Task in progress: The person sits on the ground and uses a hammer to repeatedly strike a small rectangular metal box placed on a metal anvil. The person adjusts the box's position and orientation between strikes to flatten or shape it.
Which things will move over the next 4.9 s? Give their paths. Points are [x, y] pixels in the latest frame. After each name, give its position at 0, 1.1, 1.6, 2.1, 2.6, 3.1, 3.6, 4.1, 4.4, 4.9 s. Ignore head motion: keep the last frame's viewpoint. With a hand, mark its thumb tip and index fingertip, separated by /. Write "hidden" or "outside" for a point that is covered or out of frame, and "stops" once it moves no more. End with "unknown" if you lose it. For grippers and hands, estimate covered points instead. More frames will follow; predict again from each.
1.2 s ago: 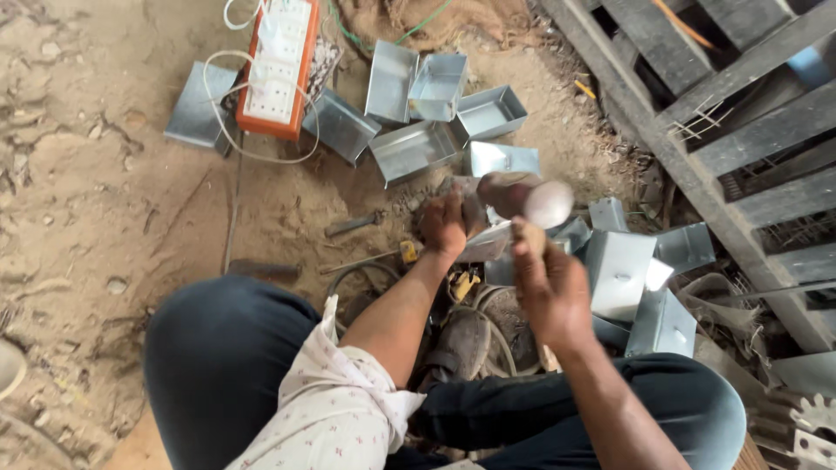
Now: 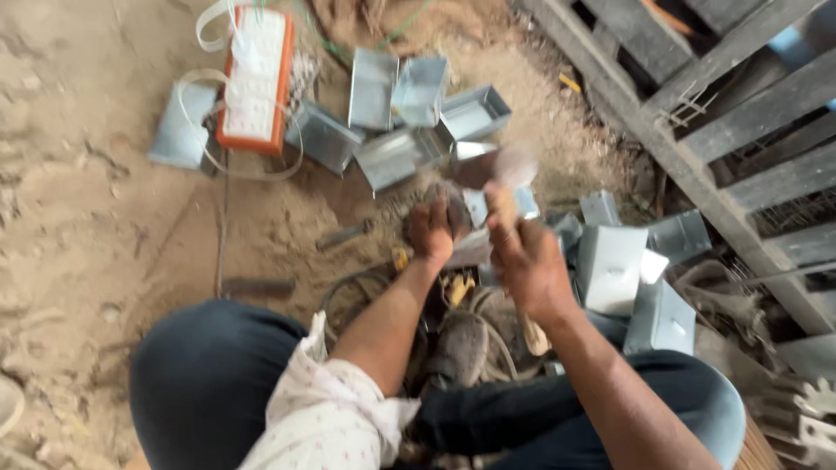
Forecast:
wooden-handled hammer: [500, 206] [496, 309] [489, 299] [492, 276] [498, 274] [592, 232] [547, 220] [543, 234] [590, 234] [541, 237]
rectangular galvanized metal box: [468, 219] [414, 126] [434, 145] [441, 155] [464, 194] [451, 201] [446, 200] [477, 215] [468, 208] [466, 205]
left hand: [440, 191]/[444, 212] [370, 135]/[370, 122] [376, 135]/[401, 141] [387, 139]/[408, 159] [422, 166]/[432, 188] [408, 177]/[409, 168] [408, 178]/[409, 168] [465, 187]/[451, 163] [461, 177]/[459, 171] [461, 173]/[455, 167]
right hand: [489, 215]/[491, 243] [494, 288]/[484, 308] [481, 288]/[471, 299] [485, 269]/[481, 282] [492, 263]/[485, 276] [581, 233]/[563, 222] [545, 225]/[534, 248] [535, 236]/[525, 259] [583, 239]/[563, 254] [532, 244]/[523, 269]

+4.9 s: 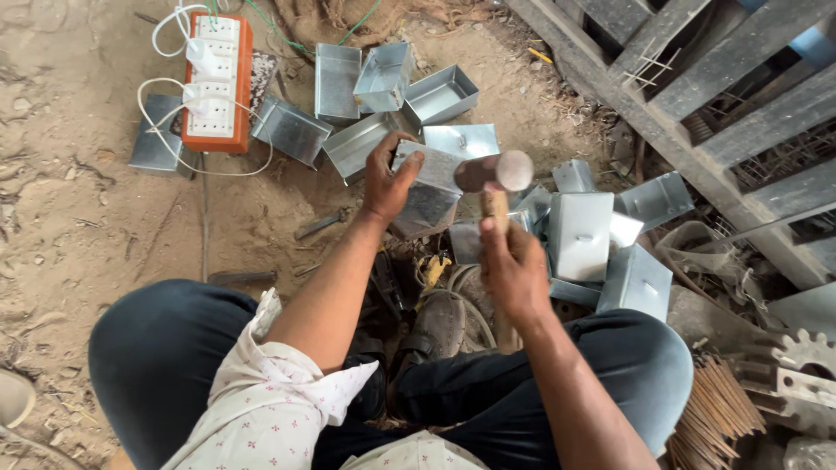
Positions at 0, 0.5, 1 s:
wooden-handled hammer: [495, 213] [500, 207] [508, 190]
right hand: [485, 219]/[482, 246] [490, 212]/[487, 241] [496, 196]/[489, 224]

